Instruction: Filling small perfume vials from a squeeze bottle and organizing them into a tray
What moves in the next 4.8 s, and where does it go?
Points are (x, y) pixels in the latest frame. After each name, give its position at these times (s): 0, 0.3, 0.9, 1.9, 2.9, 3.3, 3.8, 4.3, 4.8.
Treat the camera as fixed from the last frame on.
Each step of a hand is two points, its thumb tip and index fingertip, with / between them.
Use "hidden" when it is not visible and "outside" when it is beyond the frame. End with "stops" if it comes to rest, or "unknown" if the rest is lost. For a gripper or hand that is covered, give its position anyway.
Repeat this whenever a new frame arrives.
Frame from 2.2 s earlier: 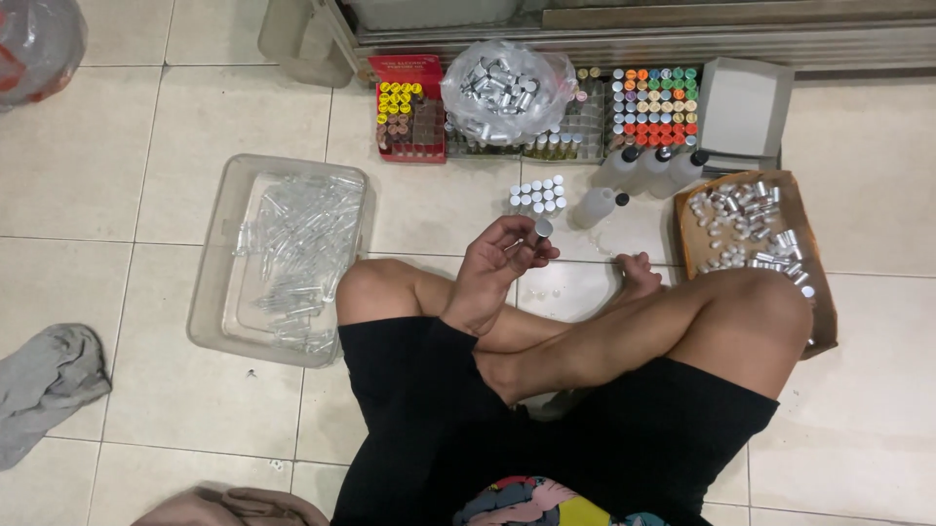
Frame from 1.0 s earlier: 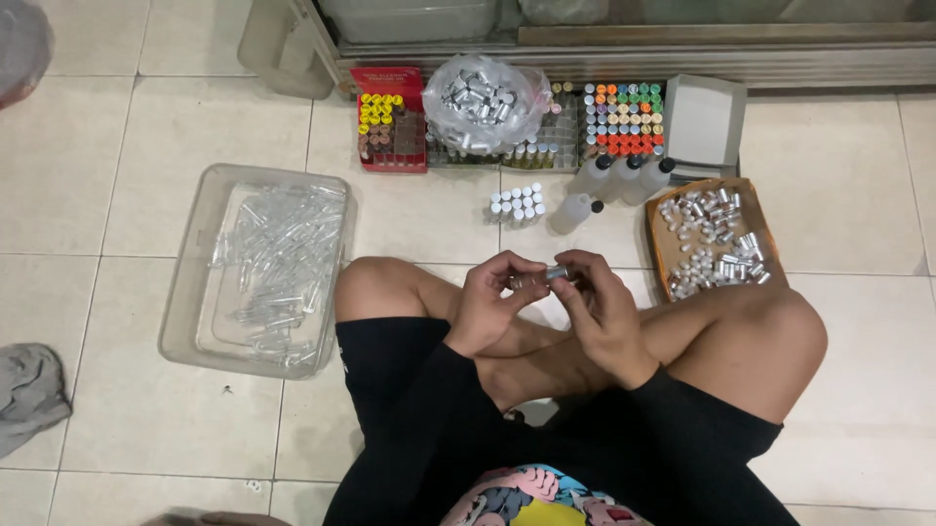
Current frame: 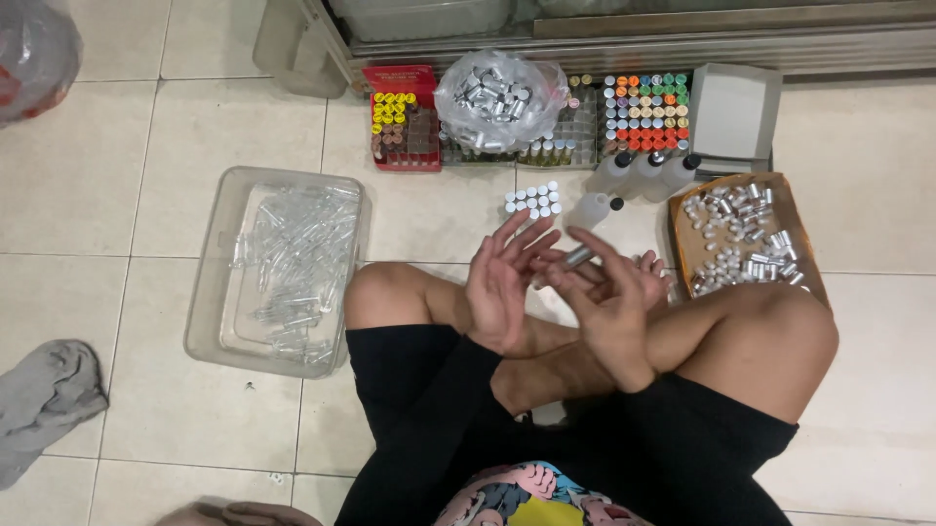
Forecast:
glass vial with silver cap: (565, 264) (608, 254) (548, 274) (558, 281) (610, 249) (632, 220) (592, 249) (581, 248) (566, 273)
left hand: (487, 238)/(526, 208) (453, 234)/(484, 196) (500, 232)/(534, 198) (480, 246)/(515, 218) (449, 246)/(485, 217) (465, 245)/(488, 202) (462, 246)/(471, 199) (480, 243)/(495, 199) (502, 249)/(533, 212)
right hand: (549, 280)/(576, 225) (594, 260)/(652, 217) (528, 289)/(550, 239) (545, 284)/(569, 251) (594, 258)/(624, 199) (618, 233)/(646, 174) (577, 264)/(595, 206) (561, 261)/(595, 199) (543, 285)/(573, 230)

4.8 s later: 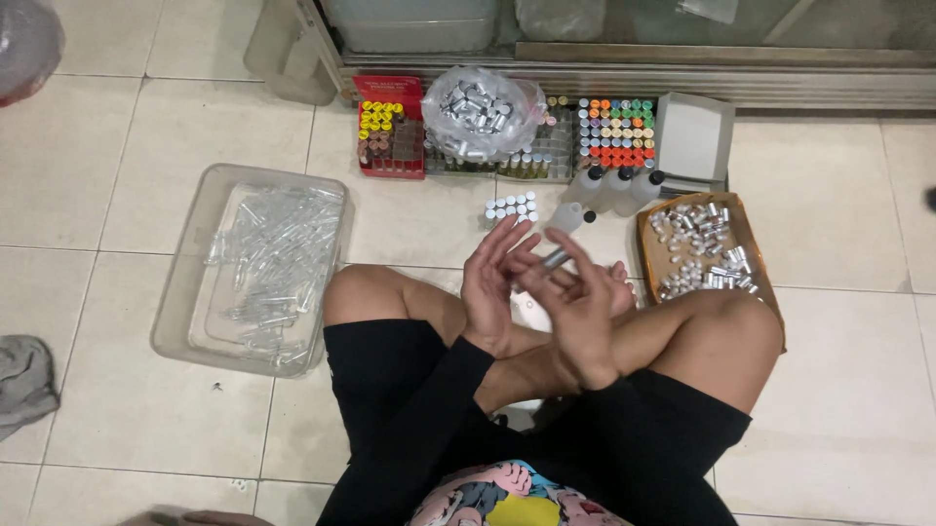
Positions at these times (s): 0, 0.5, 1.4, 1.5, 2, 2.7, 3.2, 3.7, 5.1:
glass vial with silver cap: (543, 267) (561, 257) (574, 249) (536, 261) (545, 277) (570, 254) (563, 255) (558, 260) (528, 274)
left hand: (482, 244)/(512, 212) (492, 243)/(522, 208) (476, 225)/(490, 184) (489, 222)/(510, 185) (504, 233)/(520, 193) (456, 235)/(473, 189) (450, 237)/(461, 191) (451, 243)/(460, 200) (484, 241)/(508, 205)
right hand: (521, 279)/(550, 227) (540, 270)/(572, 217) (597, 233)/(648, 199) (561, 245)/(603, 205) (526, 277)/(567, 248) (553, 266)/(575, 215) (544, 269)/(559, 213) (540, 274)/(556, 218) (508, 283)/(546, 240)

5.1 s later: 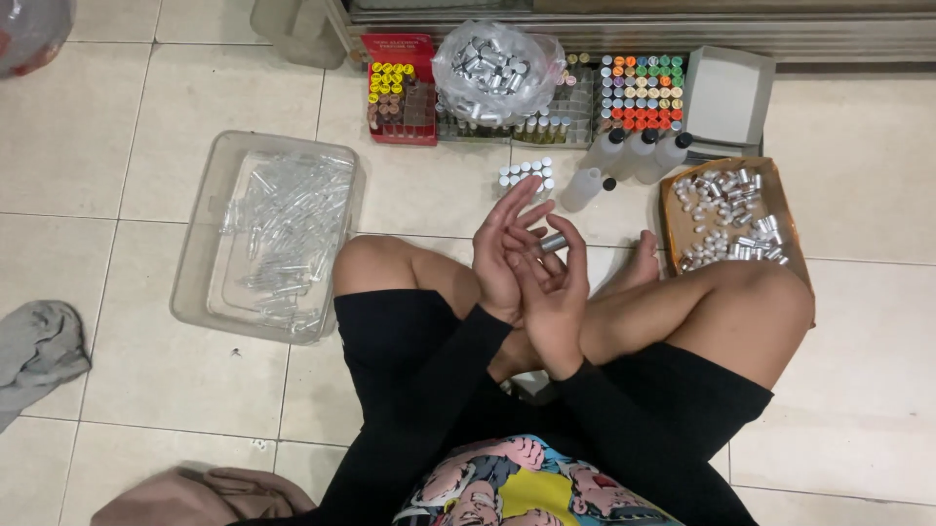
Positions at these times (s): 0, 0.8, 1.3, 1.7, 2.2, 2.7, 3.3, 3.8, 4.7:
glass vial with silver cap: (540, 248) (615, 220) (587, 225) (539, 248) (547, 243) (574, 230) (544, 242) (560, 232) (615, 209)
left hand: (494, 213)/(521, 175) (451, 229)/(468, 191) (457, 221)/(474, 181) (494, 214)/(502, 175) (502, 200)/(522, 163) (489, 196)/(518, 164) (500, 201)/(532, 170) (488, 195)/(518, 156) (458, 217)/(477, 178)
right hand: (519, 257)/(559, 213) (597, 235)/(625, 178) (567, 238)/(593, 185) (518, 257)/(546, 213) (538, 236)/(571, 197) (547, 228)/(587, 192) (525, 245)/(561, 203) (537, 237)/(577, 189) (593, 218)/(623, 164)

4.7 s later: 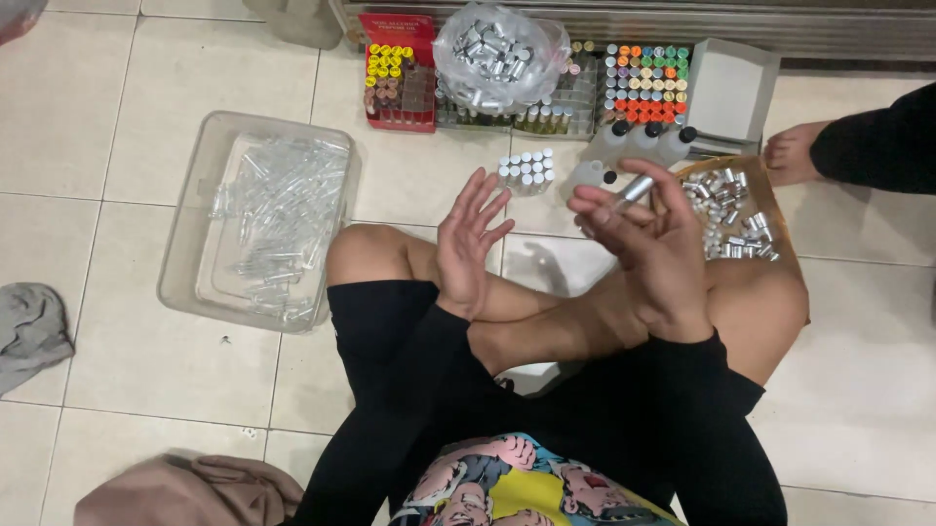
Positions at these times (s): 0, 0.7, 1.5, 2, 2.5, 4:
glass vial with silver cap: (619, 205) (600, 216) (576, 218) (554, 228) (550, 241) (544, 234)
left hand: (457, 209)/(477, 169) (469, 203)/(488, 162) (469, 211)/(486, 162) (472, 208)/(494, 161) (492, 211)/(510, 158) (501, 194)/(520, 156)
right hand: (597, 214)/(629, 158) (571, 220)/(615, 179) (560, 224)/(585, 178) (525, 245)/(558, 189) (522, 257)/(552, 205) (540, 225)/(580, 184)

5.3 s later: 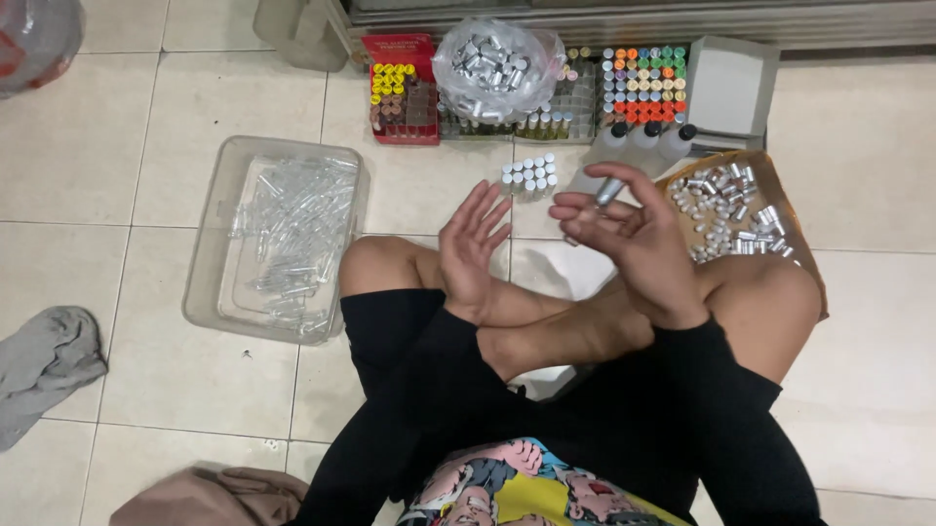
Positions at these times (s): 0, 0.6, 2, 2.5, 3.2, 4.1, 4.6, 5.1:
glass vial with silver cap: (594, 210) (639, 191) (539, 254) (539, 246) (551, 245) (577, 217) (616, 210) (647, 197)
left hand: (455, 215)/(482, 180) (460, 216)/(486, 183) (494, 218)/(511, 178) (507, 214)/(514, 168) (496, 223)/(514, 181) (468, 207)/(481, 166) (441, 219)/(447, 183) (445, 226)/(453, 194)
right hand: (564, 232)/(595, 164) (608, 209)/(646, 146) (511, 256)/(548, 225) (556, 231)/(595, 187) (522, 259)/(548, 213) (543, 217)/(586, 182) (585, 207)/(629, 176) (618, 200)/(657, 157)

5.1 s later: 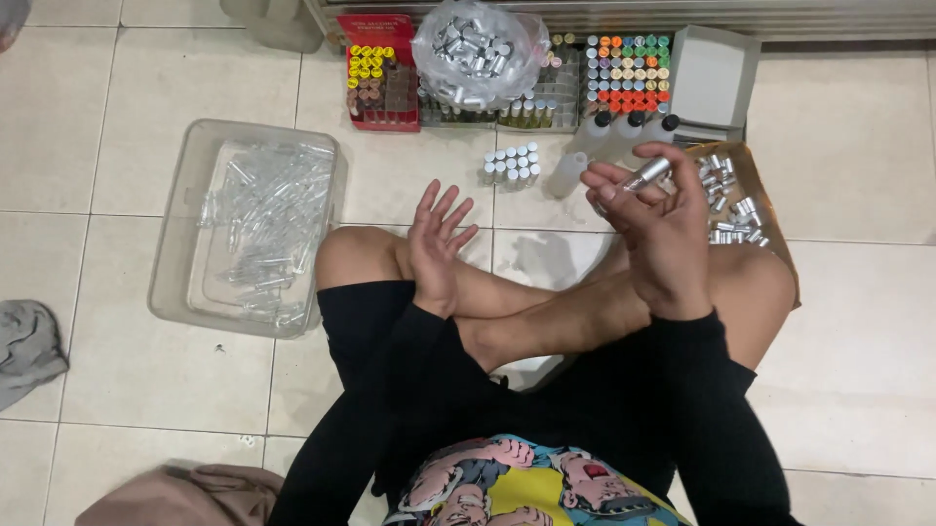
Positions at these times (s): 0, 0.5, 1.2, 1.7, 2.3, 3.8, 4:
glass vial with silver cap: (630, 186) (621, 198) (641, 182) (599, 194) (620, 180) (556, 228) (639, 190)
left hand: (425, 215)/(434, 182) (428, 216)/(443, 185) (414, 201)/(432, 163) (425, 202)/(440, 164) (428, 203)/(446, 171) (492, 212)/(512, 172) (444, 212)/(466, 177)
right hand: (602, 189)/(641, 145) (592, 202)/(629, 156) (609, 182)/(658, 145) (571, 202)/(607, 151) (588, 184)/(627, 140) (530, 236)/(562, 187) (601, 195)/(649, 148)

